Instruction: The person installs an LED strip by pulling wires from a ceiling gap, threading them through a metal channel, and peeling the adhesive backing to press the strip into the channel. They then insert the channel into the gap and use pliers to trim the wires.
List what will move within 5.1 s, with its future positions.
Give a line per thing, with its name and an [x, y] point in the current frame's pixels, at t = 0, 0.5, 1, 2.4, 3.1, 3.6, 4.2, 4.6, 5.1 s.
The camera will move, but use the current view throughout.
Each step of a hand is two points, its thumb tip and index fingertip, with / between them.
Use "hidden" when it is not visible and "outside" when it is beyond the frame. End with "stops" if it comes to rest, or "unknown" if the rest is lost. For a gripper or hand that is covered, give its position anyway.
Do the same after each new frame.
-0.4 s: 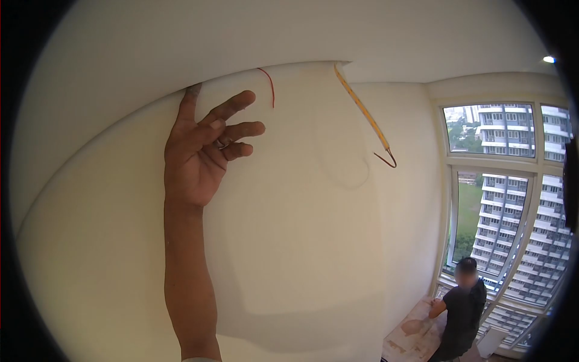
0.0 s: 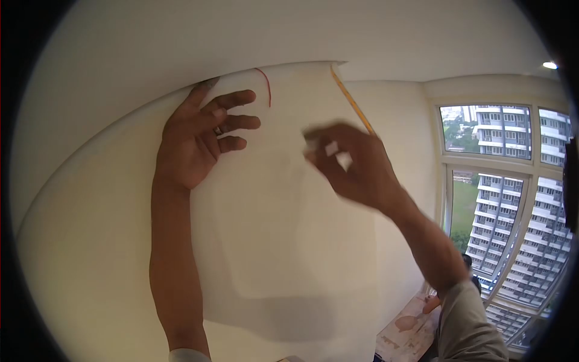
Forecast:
red wire: [268, 84] [273, 75] [256, 93] [265, 96] [265, 96] [265, 96] [254, 96] [245, 105] [236, 96]
left hand: [219, 109]/[225, 75] [222, 117]/[221, 84] [221, 121]/[220, 86] [218, 120]/[216, 88] [219, 120]/[215, 88] [205, 121]/[213, 96] [201, 119]/[200, 92] [220, 122]/[215, 92] [232, 125]/[230, 95]
right hand: [313, 159]/[313, 143] [276, 90]/[285, 89] [265, 111]/[275, 112] [283, 86]/[288, 82] [283, 99]/[273, 90] [283, 116]/[272, 103] [255, 95]/[258, 93] [242, 101]/[246, 97] [242, 106]/[240, 101]

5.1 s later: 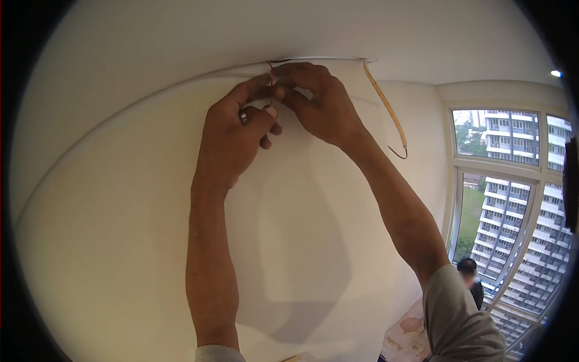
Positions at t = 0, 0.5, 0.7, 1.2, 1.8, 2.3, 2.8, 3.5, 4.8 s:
red wire: [272, 83] [273, 81] [262, 77] [250, 79] [251, 80] [254, 79] [255, 78] [255, 78] [269, 85]
black wire: [280, 62] [280, 62] [280, 62] [274, 62] [272, 61] [275, 61] [278, 60] [279, 60] [284, 76]
left hand: [273, 109]/[268, 81] [274, 99]/[266, 86] [254, 94]/[255, 91] [244, 93]/[247, 94] [243, 92]/[250, 98] [248, 92]/[251, 96] [250, 91]/[252, 92] [247, 93]/[252, 96] [270, 95]/[271, 102]
right hand: [280, 92]/[277, 88] [301, 74]/[300, 67] [296, 75]/[293, 61] [291, 89]/[280, 65] [293, 81]/[282, 63] [296, 94]/[282, 66] [284, 92]/[287, 65] [281, 93]/[283, 68] [290, 110]/[288, 109]

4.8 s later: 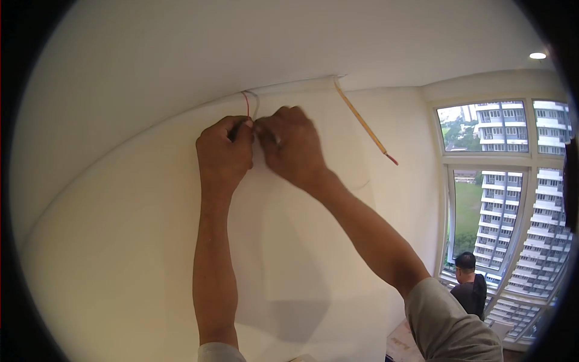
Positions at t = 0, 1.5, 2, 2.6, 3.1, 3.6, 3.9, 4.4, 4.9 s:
red wire: [248, 111] [272, 117] stops
black wire: [258, 104] [298, 83] stops
yellow LED strip: [361, 120] [332, 117] [382, 103] [392, 82] [372, 107] [372, 119] [371, 87] [384, 118] [369, 125]
left hand: [247, 122]/[249, 127] [310, 114]/[302, 96] [359, 115]/[340, 98] [373, 123]/[356, 103] [363, 115]/[344, 95] [336, 93]/[322, 81] [341, 88]/[325, 80] [327, 85]/[316, 80] [339, 77]/[339, 73]
right hand: [265, 133]/[263, 132] [341, 133]/[331, 110] [401, 111]/[391, 100] [408, 81]/[401, 73] [379, 107]/[374, 92] [350, 78]/[346, 85] [361, 82]/[361, 89] [360, 83]/[357, 90] [357, 83]/[351, 79]

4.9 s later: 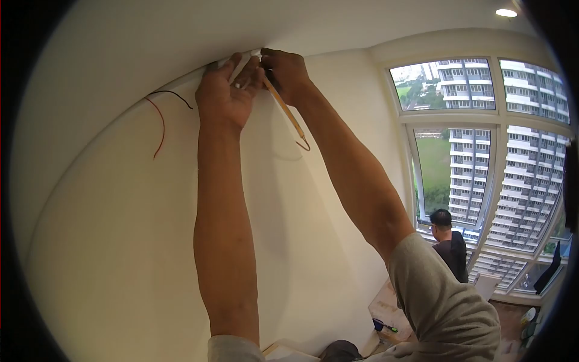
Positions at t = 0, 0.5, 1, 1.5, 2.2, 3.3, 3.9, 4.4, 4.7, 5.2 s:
yellow LED strip: [282, 103] [288, 109] [287, 92] [291, 91] [263, 50] [291, 91] [294, 96] [315, 80] [322, 73] [317, 82]
left hand: [227, 62]/[231, 56] [226, 65]/[222, 54] [228, 64]/[230, 51] [229, 57]/[237, 56] [232, 62]/[236, 60] [232, 58]/[240, 59] [235, 57]/[242, 58] [238, 58]/[245, 56] [245, 56]/[250, 56] [244, 55]/[249, 54]
right hand: [264, 59]/[259, 55] [252, 60]/[252, 55] [262, 48]/[255, 53] [262, 52]/[254, 56] [274, 55]/[264, 50] [263, 51]/[264, 55] [261, 53]/[258, 54] [263, 58]/[263, 57] [268, 55]/[270, 55] [269, 60]/[266, 61]

